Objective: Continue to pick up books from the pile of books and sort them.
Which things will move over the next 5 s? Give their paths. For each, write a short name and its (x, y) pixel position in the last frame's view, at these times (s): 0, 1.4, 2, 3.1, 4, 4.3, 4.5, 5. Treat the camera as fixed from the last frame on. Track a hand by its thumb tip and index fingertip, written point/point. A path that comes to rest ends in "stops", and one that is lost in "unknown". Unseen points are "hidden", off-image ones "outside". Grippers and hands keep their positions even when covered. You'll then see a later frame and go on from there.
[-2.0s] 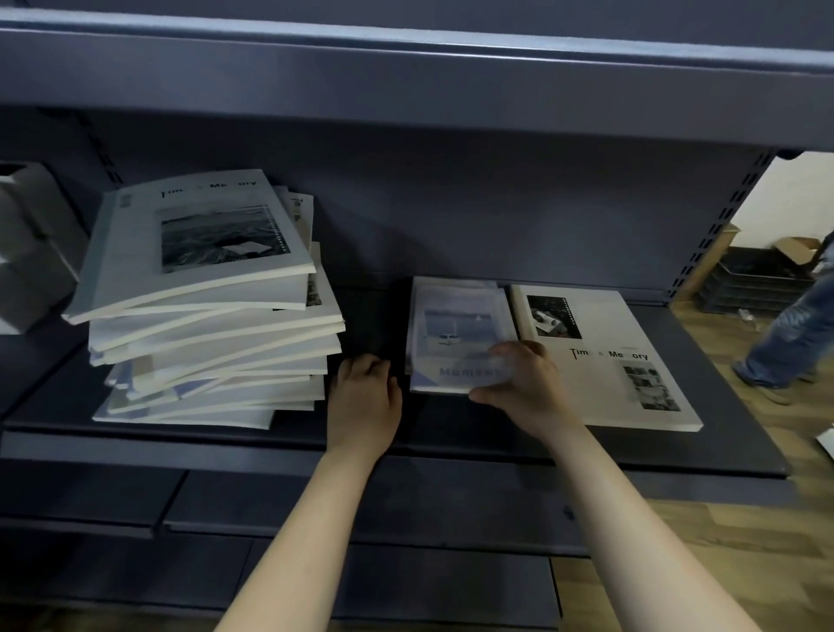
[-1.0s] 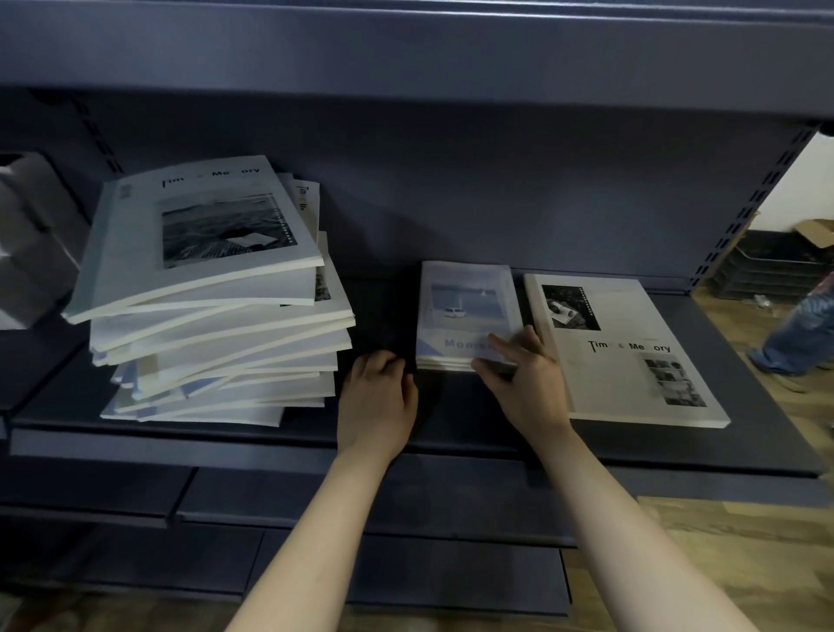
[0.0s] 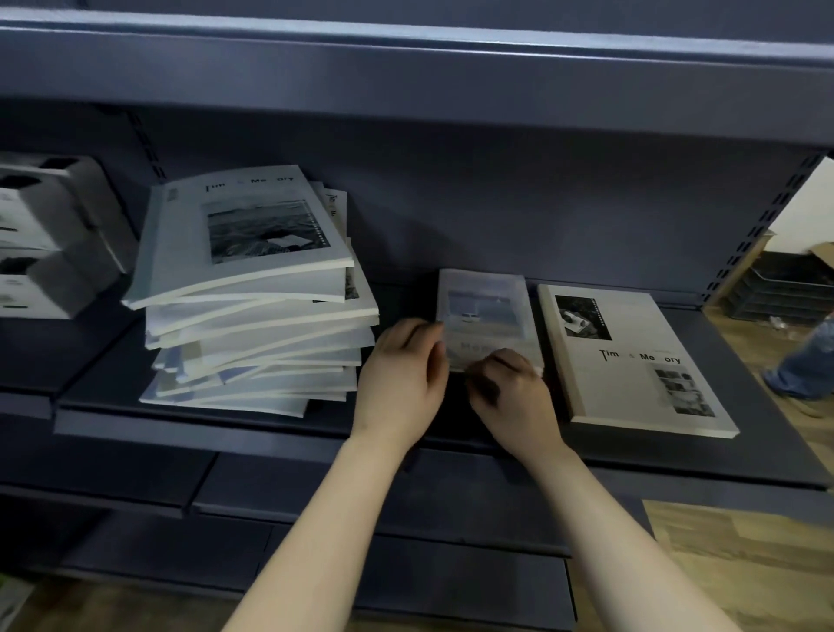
large white notebook with landscape photo: (238, 231) (241, 218) (283, 227) (632, 346) (627, 355) stops
left hand: (438, 346)/(437, 328) (199, 242)/(119, 195) (204, 248)/(167, 202) (526, 377)/(527, 370) (523, 393)/(525, 385) stops
right hand: (472, 390)/(471, 378) (410, 393)/(407, 386) (428, 381)/(419, 376) (687, 383)/(686, 366) (642, 434)/(649, 378) (646, 430)/(659, 380) stops

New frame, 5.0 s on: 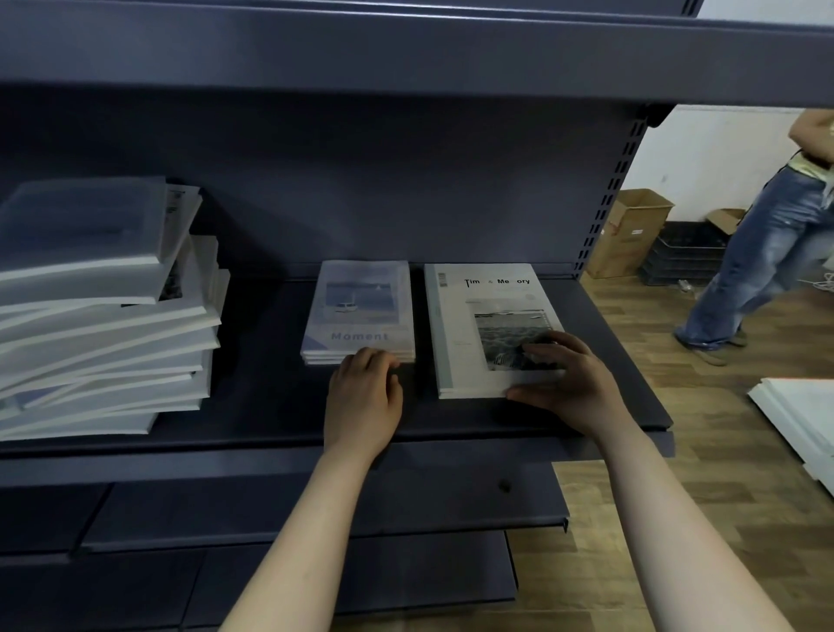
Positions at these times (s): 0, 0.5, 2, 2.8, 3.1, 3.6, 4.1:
small blue lighthouse notebook: (78, 225) (78, 225) (75, 223) (186, 228) (308, 258) (350, 299) (370, 320)
left hand: (389, 380)/(393, 372) (391, 379)/(395, 371) (48, 233)/outside (81, 221)/(92, 222) (211, 281)/(228, 274) (287, 334)/(294, 325) (287, 365)/(293, 360)
right hand: (507, 395)/(520, 349) (508, 391)/(520, 354) (296, 395)/(298, 391) (303, 380)/(298, 379) (383, 328)/(357, 327) (404, 330)/(397, 331) (388, 350)/(410, 332)

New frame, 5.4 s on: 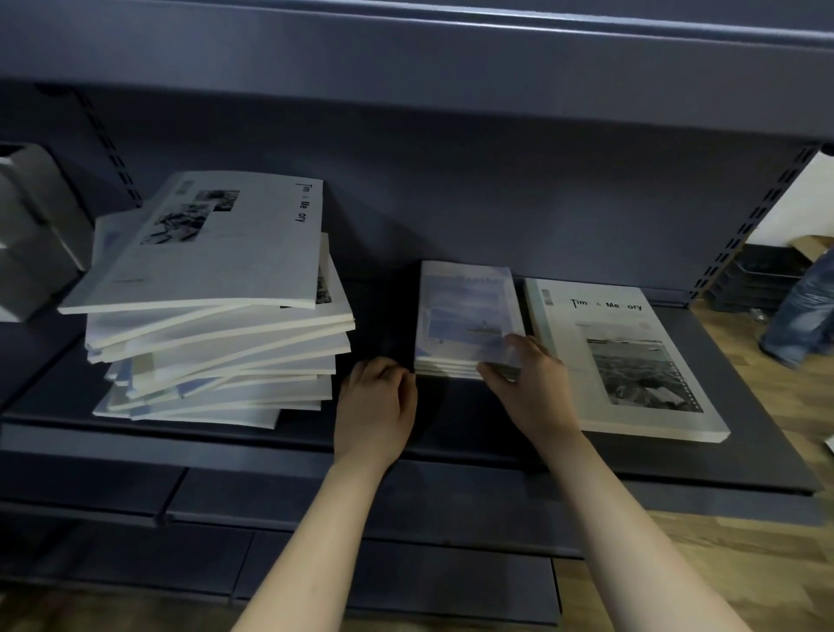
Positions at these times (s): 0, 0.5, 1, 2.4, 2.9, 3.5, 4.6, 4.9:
large white notebook with photo collage and vertical title: (218, 238) (218, 238) (218, 238) (243, 232) (420, 267) (550, 311) (617, 356) (620, 358)
left hand: (404, 378)/(404, 385) (407, 381)/(404, 385) (396, 321)/(402, 307) (120, 223)/(108, 213) (324, 307)/(325, 292) (484, 358)/(484, 344) (514, 392)/(517, 398) (511, 394)/(513, 399)
right hand: (483, 368)/(499, 344) (492, 379)/(497, 353) (463, 400)/(457, 393) (422, 393)/(414, 388) (501, 372)/(482, 369) (609, 376)/(610, 361) (685, 392)/(701, 383) (640, 435)/(665, 385)

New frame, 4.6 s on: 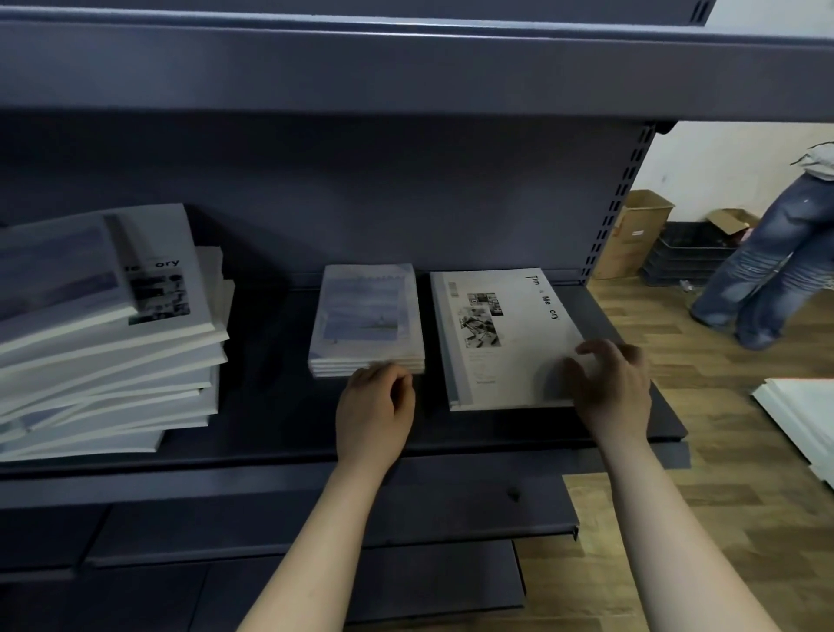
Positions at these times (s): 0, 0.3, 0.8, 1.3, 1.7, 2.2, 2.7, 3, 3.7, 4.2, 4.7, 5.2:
small purple sunset lantern notebook: (39, 280) (39, 280) (39, 280) (39, 280) (39, 280) (39, 280) (41, 282) (31, 243) (301, 275) (377, 325) (372, 334) (369, 318)
left hand: (404, 382)/(409, 388) (401, 384)/(405, 389) (403, 388)/(406, 392) (405, 386)/(409, 390) (380, 376)/(389, 374) (112, 297)/(105, 261) (25, 305)/outside outside (221, 305)/(227, 298) (289, 353)/(299, 350) (288, 369)/(296, 357) (289, 375)/(299, 373)
right hand: (564, 362)/(579, 351) (523, 407)/(547, 357) (516, 400)/(544, 351) (515, 401)/(543, 351) (506, 376)/(507, 385) (388, 381)/(380, 374) (337, 399)/(329, 394) (340, 402)/(331, 396) (399, 315)/(370, 333) (417, 350)/(406, 335) (374, 396)/(396, 345) (370, 377)/(386, 334)

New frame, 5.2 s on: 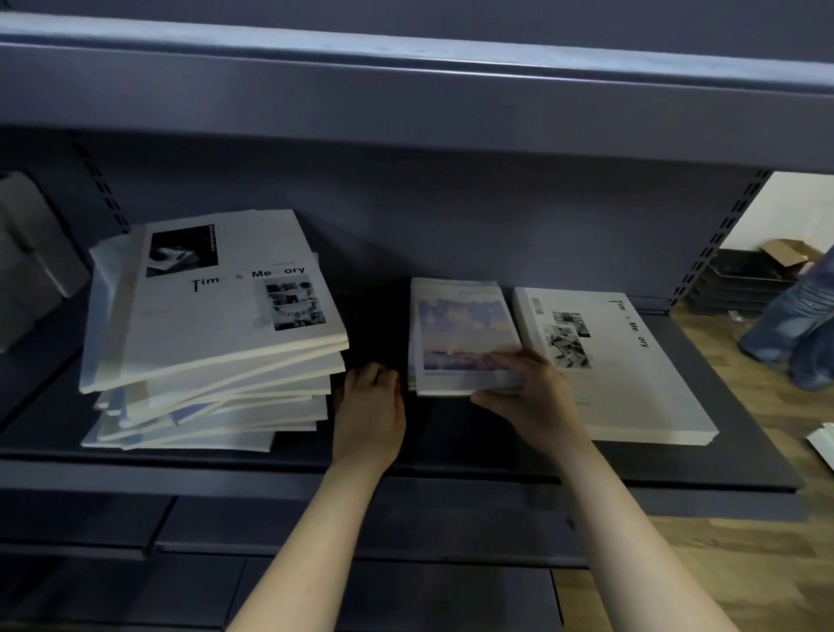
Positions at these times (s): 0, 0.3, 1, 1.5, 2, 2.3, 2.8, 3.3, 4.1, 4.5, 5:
large white notebook with two photos and beige spine: (219, 293) (219, 293) (219, 293) (219, 293) (219, 293) (219, 293) (231, 282) (229, 272) (408, 296) (520, 324) (630, 349)
left hand: (389, 386)/(396, 384) (393, 377)/(396, 383) (392, 380)/(396, 382) (395, 383)/(399, 375) (392, 335)/(399, 315) (260, 306)/(259, 288) (189, 309)/(113, 338) (140, 309)/(112, 315) (339, 359)/(329, 341) (464, 374)/(454, 354) (498, 409)/(501, 417)
right hand: (473, 396)/(487, 354) (474, 382)/(478, 346) (471, 375)/(472, 342) (475, 379)/(477, 348) (450, 410)/(448, 401) (424, 411)/(419, 401) (416, 419)/(412, 411) (419, 417)/(413, 410) (497, 348)/(482, 353) (567, 400)/(566, 364) (687, 402)/(683, 382)

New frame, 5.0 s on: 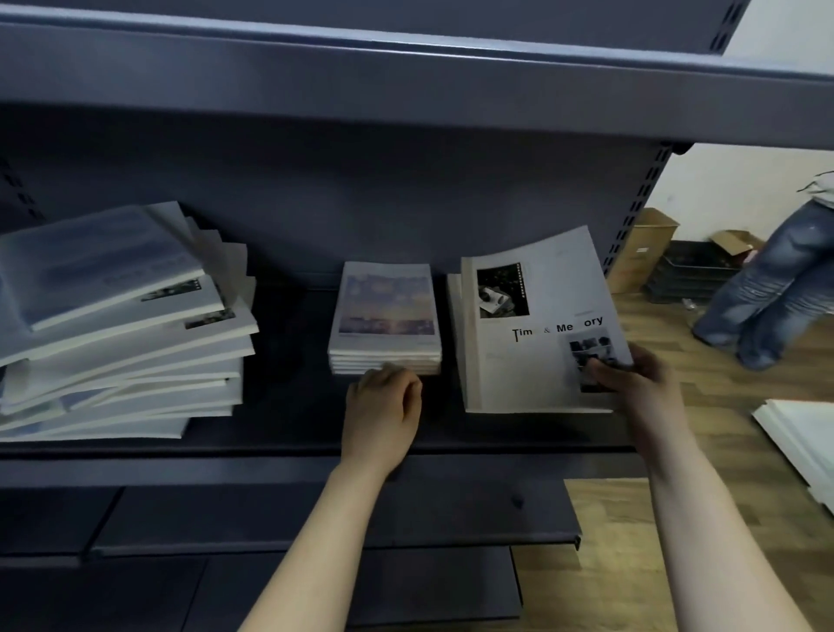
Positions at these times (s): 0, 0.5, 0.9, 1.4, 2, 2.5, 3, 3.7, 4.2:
large white notebook with two photos and beige spine: (542, 326) (541, 340) (532, 342) (530, 341) (524, 334) stops
left hand: (413, 387)/(418, 395) (412, 388)/(413, 396) (411, 390)/(411, 400) (410, 391)/(410, 399) (410, 391)/(410, 400) (411, 391)/(409, 399) (411, 387)/(414, 394) (348, 350)/(349, 352) (143, 296)/(139, 283)
right hand: (587, 372)/(583, 353) (580, 372)/(599, 370) (567, 387)/(582, 369) (555, 414)/(578, 361) (547, 404)/(570, 352) (548, 404)/(572, 351) (563, 380)/(569, 361) (514, 370)/(506, 369) (386, 388)/(376, 384)

